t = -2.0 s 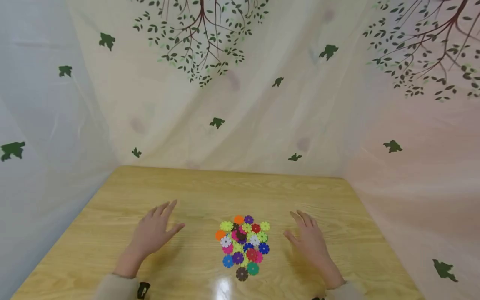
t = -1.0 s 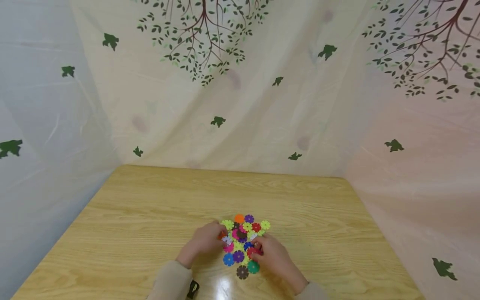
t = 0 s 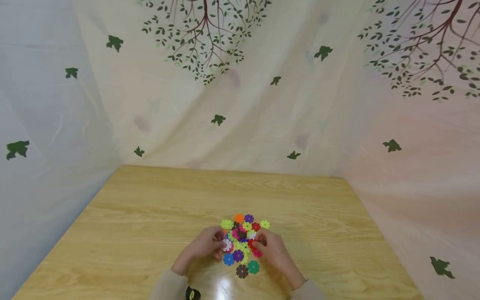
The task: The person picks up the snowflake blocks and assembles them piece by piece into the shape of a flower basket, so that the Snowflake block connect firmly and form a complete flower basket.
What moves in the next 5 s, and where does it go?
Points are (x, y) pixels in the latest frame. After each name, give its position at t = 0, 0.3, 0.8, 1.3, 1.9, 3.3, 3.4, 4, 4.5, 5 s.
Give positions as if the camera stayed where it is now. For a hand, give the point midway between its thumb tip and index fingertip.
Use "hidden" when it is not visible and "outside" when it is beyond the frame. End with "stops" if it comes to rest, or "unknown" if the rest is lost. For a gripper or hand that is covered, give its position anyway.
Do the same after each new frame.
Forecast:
white snowflake block: (227, 244) (231, 243) (231, 241) (231, 238) (228, 234) (219, 230) (220, 230) (225, 234) (228, 237) (229, 241)
red snowflake block: (253, 245) (244, 239) (240, 238) (239, 234) (236, 232) (225, 224) (225, 224) hidden hidden hidden
purple snowflake block: (238, 256) (238, 256) (238, 256) (238, 256) (238, 256) (238, 256) (236, 254) (239, 238) stops
left hand: (227, 243) (231, 245) (232, 242) (232, 238) (229, 234) (221, 231) (222, 231) (228, 236) (229, 237) (230, 241)
right hand: (253, 243) (246, 238) (242, 237) (243, 233) (239, 233) (234, 251) (235, 250) (240, 236) (240, 236) (237, 239)

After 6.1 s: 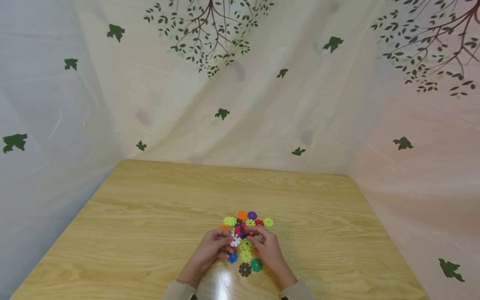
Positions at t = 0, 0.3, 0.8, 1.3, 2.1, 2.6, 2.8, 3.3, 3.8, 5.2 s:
white snowflake block: (235, 241) (233, 237) (234, 238) (234, 239) (235, 240) (233, 238) (233, 236) stops
purple snowflake block: (242, 233) hidden hidden hidden hidden hidden hidden (231, 224) (231, 223) hidden
yellow snowflake block: (245, 244) (245, 243) (244, 238) (244, 240) (243, 240) (240, 237) (241, 234) (238, 228) stops
left hand: (236, 240) (233, 237) (233, 237) (233, 238) (234, 238) (232, 236) stops

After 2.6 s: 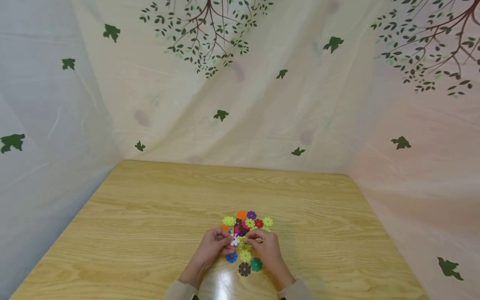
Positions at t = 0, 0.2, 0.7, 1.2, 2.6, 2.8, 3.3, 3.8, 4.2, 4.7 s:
yellow snowflake block: (242, 239) (243, 236) (239, 230) (239, 229) (240, 228) (241, 230) (241, 227) (240, 227) (237, 225) (235, 225)
dark blue snowflake block: (247, 241) (247, 241) (247, 241) (246, 237) (243, 236) (243, 237) (245, 234) (244, 232) stops
right hand: (244, 238) (244, 234) (246, 236) (247, 238) (242, 237) (242, 238) (244, 233) (246, 231) (261, 229) (263, 228)

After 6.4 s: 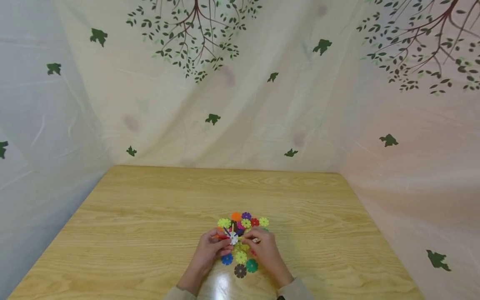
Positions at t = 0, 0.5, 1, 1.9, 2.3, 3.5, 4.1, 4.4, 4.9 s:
white snowflake block: (233, 238) (234, 239) (236, 240) (230, 244) (231, 243) (240, 252) stops
red snowflake block: (224, 237) (225, 238) hidden hidden hidden (234, 257) stops
purple snowflake block: (227, 231) (228, 232) (227, 238) (222, 242) (222, 241) (230, 252) stops
yellow snowflake block: (233, 229) (234, 230) (231, 232) (226, 236) (227, 235) (233, 245) stops
dark blue snowflake block: (240, 232) (240, 232) (237, 233) (233, 235) (234, 234) (240, 243) hidden hidden hidden
yellow snowflake block: (241, 239) (242, 239) (244, 237) (239, 240) (239, 239) (246, 245) stops
white snowflake block: (252, 238) (252, 238) (252, 238) (252, 238) (253, 238) (250, 254) stops
left hand: (230, 240) (233, 240) (235, 235) (235, 239) (234, 238) (240, 247) stops
right hand: (241, 239) (241, 238) (245, 235) (252, 235) (253, 238) (252, 252) stops

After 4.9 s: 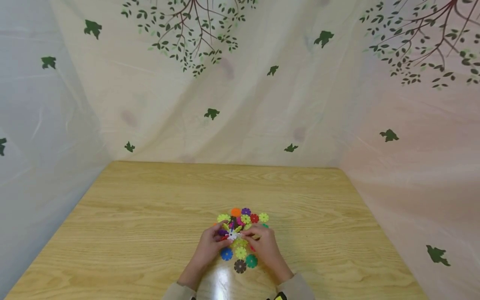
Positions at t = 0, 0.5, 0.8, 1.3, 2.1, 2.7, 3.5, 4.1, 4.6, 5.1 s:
yellow snowflake block: (226, 227) (226, 228) (227, 228) (227, 227) (229, 230) (229, 238) (226, 239) (226, 237) (224, 234) (223, 232)
green snowflake block: (265, 227) (265, 227) (265, 227) (265, 227) hidden hidden (264, 228) (255, 231) (250, 231) (241, 231)
left hand: (232, 231) (232, 232) (233, 232) (234, 230) (236, 232) (240, 237) (239, 235) (238, 235) (236, 232) (235, 230)
right hand: (241, 235) (241, 236) (241, 237) (242, 234) (246, 230) (248, 228) (266, 230) (262, 228) (253, 229) (243, 231)

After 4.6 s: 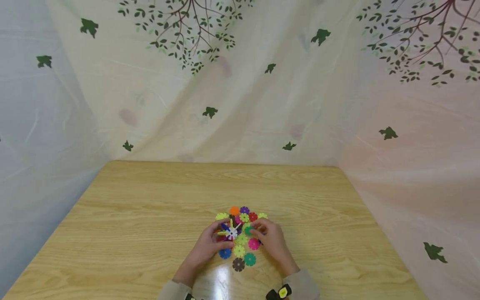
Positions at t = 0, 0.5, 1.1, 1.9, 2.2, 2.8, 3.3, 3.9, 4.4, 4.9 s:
white snowflake block: (239, 226) (237, 224) (237, 227) (237, 228) (237, 228) (232, 226) (231, 225) (233, 225) (233, 226) (230, 222)
green snowflake block: (249, 231) (239, 230) (239, 233) (238, 236) (239, 234) (237, 230) (237, 229) (238, 229) (238, 231) (234, 227)
pink snowflake block: (254, 243) (254, 243) (254, 243) (254, 243) (254, 243) (254, 243) (255, 248) (242, 235) (240, 237) (236, 233)
right hand: (251, 228) (241, 230) (241, 233) (239, 235) (241, 232) (249, 229) (254, 246) (242, 235) (241, 239) (237, 234)

